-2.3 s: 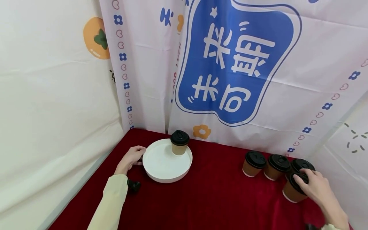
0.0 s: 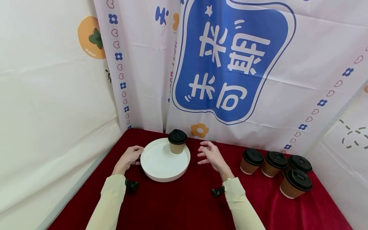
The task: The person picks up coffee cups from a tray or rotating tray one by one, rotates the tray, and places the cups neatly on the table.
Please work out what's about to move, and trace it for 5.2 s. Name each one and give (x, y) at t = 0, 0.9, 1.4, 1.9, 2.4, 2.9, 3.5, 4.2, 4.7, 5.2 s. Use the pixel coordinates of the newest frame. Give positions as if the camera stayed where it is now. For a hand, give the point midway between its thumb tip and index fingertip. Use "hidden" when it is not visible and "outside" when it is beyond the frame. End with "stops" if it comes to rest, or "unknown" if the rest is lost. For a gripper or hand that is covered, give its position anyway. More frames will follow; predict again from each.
left hand: (140, 149) (139, 149) (139, 148) (141, 144) (148, 148) (155, 157) (161, 170) (161, 178) (160, 177) (155, 177)
right hand: (195, 145) (184, 153) stops

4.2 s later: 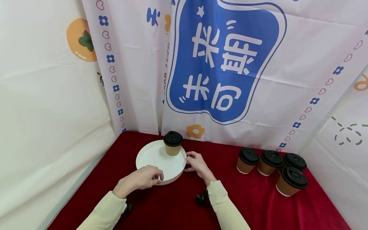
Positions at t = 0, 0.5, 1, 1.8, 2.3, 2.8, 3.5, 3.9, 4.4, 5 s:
left hand: (156, 181) (155, 180) (151, 180) (153, 175) (165, 176) (166, 180) (161, 180) (154, 180) (153, 179) (172, 167)

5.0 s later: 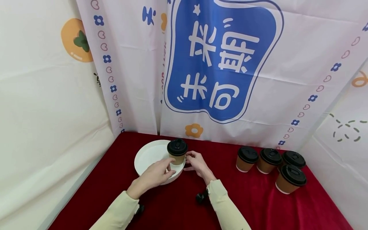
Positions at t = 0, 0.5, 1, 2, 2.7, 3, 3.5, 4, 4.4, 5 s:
left hand: (171, 167) (173, 173) (170, 176) (157, 180) (154, 165) (148, 151) (140, 142) (135, 144) (136, 147) (135, 149)

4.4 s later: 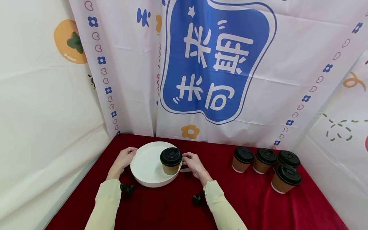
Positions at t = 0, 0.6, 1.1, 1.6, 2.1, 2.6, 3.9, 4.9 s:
brown paper coffee cup with black lid: (171, 161) (171, 161) (171, 161) (171, 161) (168, 162) (167, 162) (172, 158) (211, 165)
right hand: (177, 156) (177, 156) (179, 150) (174, 145) (165, 149) (161, 157) (170, 150) (209, 156)

